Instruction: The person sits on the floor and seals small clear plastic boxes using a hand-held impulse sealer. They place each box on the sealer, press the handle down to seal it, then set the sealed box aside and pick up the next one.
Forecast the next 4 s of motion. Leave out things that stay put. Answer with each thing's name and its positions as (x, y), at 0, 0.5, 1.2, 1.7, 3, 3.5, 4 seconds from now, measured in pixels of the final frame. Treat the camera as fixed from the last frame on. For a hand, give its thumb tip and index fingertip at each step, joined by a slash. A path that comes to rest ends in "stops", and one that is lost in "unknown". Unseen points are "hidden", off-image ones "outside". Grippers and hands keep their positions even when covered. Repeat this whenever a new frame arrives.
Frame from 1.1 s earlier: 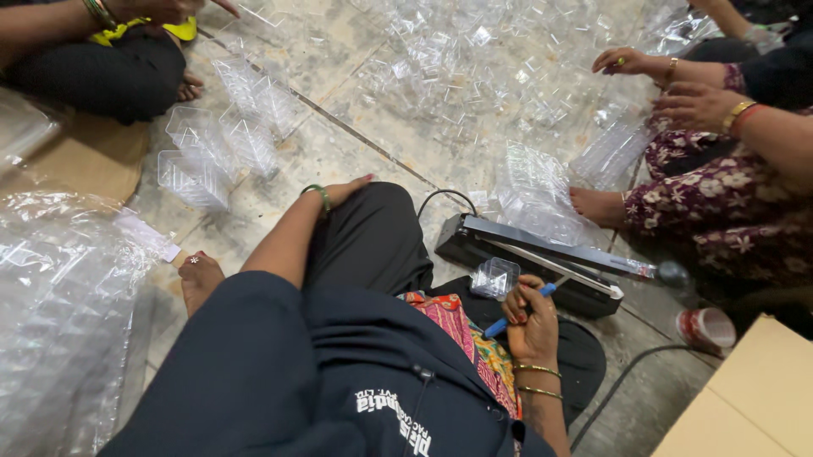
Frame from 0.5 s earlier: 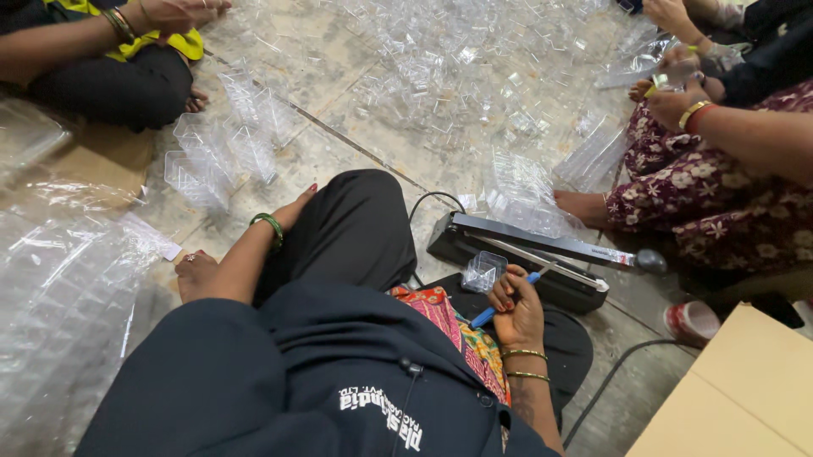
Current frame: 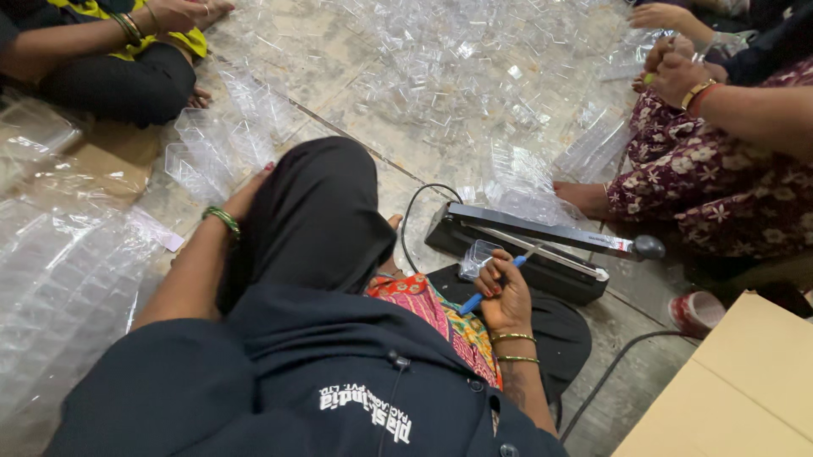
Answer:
blue-handled hand tool: (492, 284) (490, 286) (489, 289) (475, 292) (464, 300) stops
left hand: (271, 160)/(285, 171) (231, 151)/(262, 150) (268, 111)/(285, 98) (289, 118)/(309, 134) unknown
right hand: (500, 261)/(497, 254) (497, 262)/(494, 255) (492, 266)/(490, 259) (477, 272)/(474, 266) (465, 277)/(462, 270) stops

